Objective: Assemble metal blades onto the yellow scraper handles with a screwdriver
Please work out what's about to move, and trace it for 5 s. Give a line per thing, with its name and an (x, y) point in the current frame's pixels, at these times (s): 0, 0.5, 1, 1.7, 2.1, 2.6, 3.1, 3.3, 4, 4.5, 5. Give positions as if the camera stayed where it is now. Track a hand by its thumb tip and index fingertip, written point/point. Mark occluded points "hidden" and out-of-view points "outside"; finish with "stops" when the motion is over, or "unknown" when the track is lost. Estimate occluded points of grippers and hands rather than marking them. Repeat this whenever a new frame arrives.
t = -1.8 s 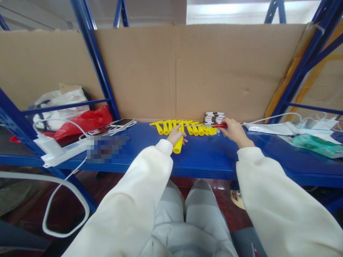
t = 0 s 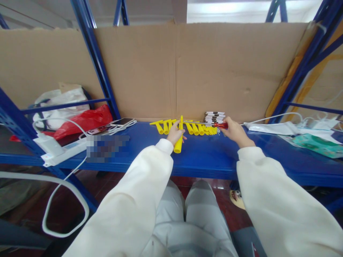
right hand: (220, 128)/(221, 124) (217, 130)/(217, 126) (219, 129)/(218, 128) (216, 131)/(217, 130) (217, 132)/(218, 128) (216, 129)/(215, 128) (218, 130)/(220, 126) (219, 128)/(221, 126) (216, 129)/(215, 128) stops

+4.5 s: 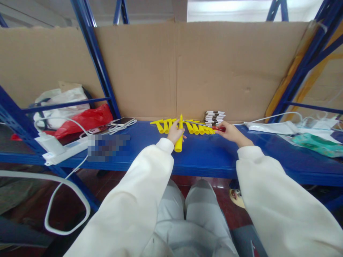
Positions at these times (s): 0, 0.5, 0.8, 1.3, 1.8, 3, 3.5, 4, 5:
red-handled screwdriver: (210, 127) (209, 127) (210, 127) (210, 127) (211, 127) (211, 137) (213, 137) stops
left hand: (184, 130)/(178, 118) (186, 130)/(179, 119) (185, 130)/(179, 119) (185, 131)/(180, 120) (185, 131)/(180, 120) (186, 135)/(180, 126) (189, 132)/(182, 126) (187, 130)/(182, 124) (183, 127)/(187, 123)
right hand: (215, 131)/(216, 129) (217, 130)/(216, 129) (216, 130)/(216, 129) (216, 129)/(215, 130) (216, 130)/(215, 130) (220, 139)/(217, 138) (220, 139)/(218, 139) (223, 138)/(221, 138) (212, 133)/(208, 129)

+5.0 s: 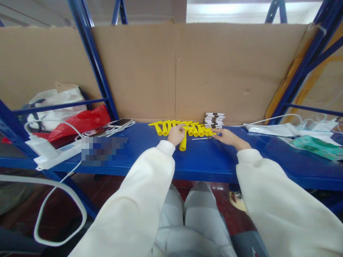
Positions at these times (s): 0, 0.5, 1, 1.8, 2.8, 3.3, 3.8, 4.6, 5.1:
yellow scraper with blade: (184, 139) (184, 139) (184, 139) (184, 139) (184, 139) (184, 139) (184, 139) (183, 139) (176, 125)
black and white card sleeve: hidden (215, 114) (214, 115) (212, 117) (194, 122) (194, 122) (192, 115) (195, 116) (199, 115)
left hand: (182, 129)/(186, 125) (185, 130)/(191, 127) (184, 130)/(190, 127) (183, 131)/(189, 127) (185, 125)/(183, 123) (187, 121)/(184, 124) (184, 123)/(182, 124) (187, 135)/(181, 132) (183, 124)/(178, 124)
right hand: (212, 135)/(207, 131) (219, 124)/(216, 123) unknown

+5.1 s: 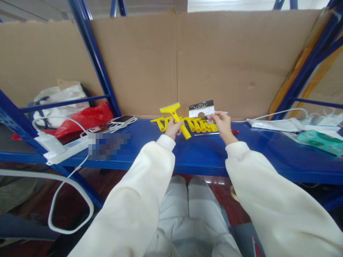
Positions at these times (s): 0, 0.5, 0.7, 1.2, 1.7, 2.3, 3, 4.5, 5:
yellow scraper with blade: (178, 121) (171, 121) (170, 122) (175, 123) (185, 127) (199, 130) (201, 135) (203, 135) (230, 123)
black and white card sleeve: (202, 110) (197, 120) (192, 124) (187, 127) (187, 123) (192, 120) (192, 119) (188, 124) (214, 111)
left hand: (185, 120)/(180, 119) (167, 110)/(168, 117) (166, 110)/(167, 118) (170, 114)/(172, 116) (180, 114)/(178, 117) unknown
right hand: (209, 113)/(211, 115) (207, 115)/(210, 119) (202, 119)/(206, 123) (197, 126)/(201, 128) (197, 125)/(201, 127) (199, 119)/(205, 123) (201, 120)/(204, 122) (194, 135)/(191, 131) (221, 121)/(215, 119)

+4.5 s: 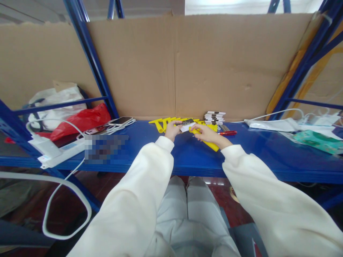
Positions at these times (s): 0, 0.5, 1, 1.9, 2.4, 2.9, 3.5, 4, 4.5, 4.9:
yellow scraper with blade: (202, 136) (228, 124) (301, 127) hidden hidden hidden (283, 134) stops
black and white card sleeve: (186, 125) (212, 112) (285, 114) (261, 124) stops
yellow scraper handle: (158, 126) (158, 126) (158, 126) (158, 126) (158, 126) (158, 126) (158, 126) (157, 125) (157, 125) (156, 114)
left hand: (182, 126)/(183, 122) (182, 122)/(181, 120) (187, 128)/(189, 124) (193, 135)/(198, 135) (195, 139)/(199, 141) (195, 140)/(198, 142) (183, 130)/(186, 129) (165, 127)/(164, 127) (161, 127)/(160, 124) (160, 115)/(156, 109)
right hand: (193, 136)/(189, 132) (219, 122)/(213, 120) (289, 125)/(283, 124) (273, 133)/(269, 133) unknown

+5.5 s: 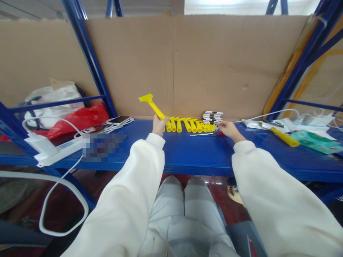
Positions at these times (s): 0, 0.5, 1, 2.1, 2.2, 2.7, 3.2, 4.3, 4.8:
red-handled screwdriver: (214, 133) (214, 133) (214, 133) (220, 134) (223, 134) (225, 134) stops
yellow scraper handle: (155, 108) (168, 117) (171, 135) (173, 134) (173, 133) (174, 134) (174, 132) (176, 135) (176, 135)
left hand: (168, 117)/(163, 112) (174, 118)/(174, 112) (180, 136)/(185, 130) (180, 136)/(181, 131) (180, 135)/(180, 133) (183, 135)/(181, 132) (184, 133)/(182, 132) (185, 137)/(185, 134) (184, 137)/(185, 134)
right hand: (219, 127)/(215, 126) (218, 127)/(214, 125) (218, 127)/(214, 126) (223, 130)/(224, 132) (227, 132)/(228, 132) (227, 130)/(233, 128) (216, 129)/(214, 131) (223, 128)/(229, 128) unknown

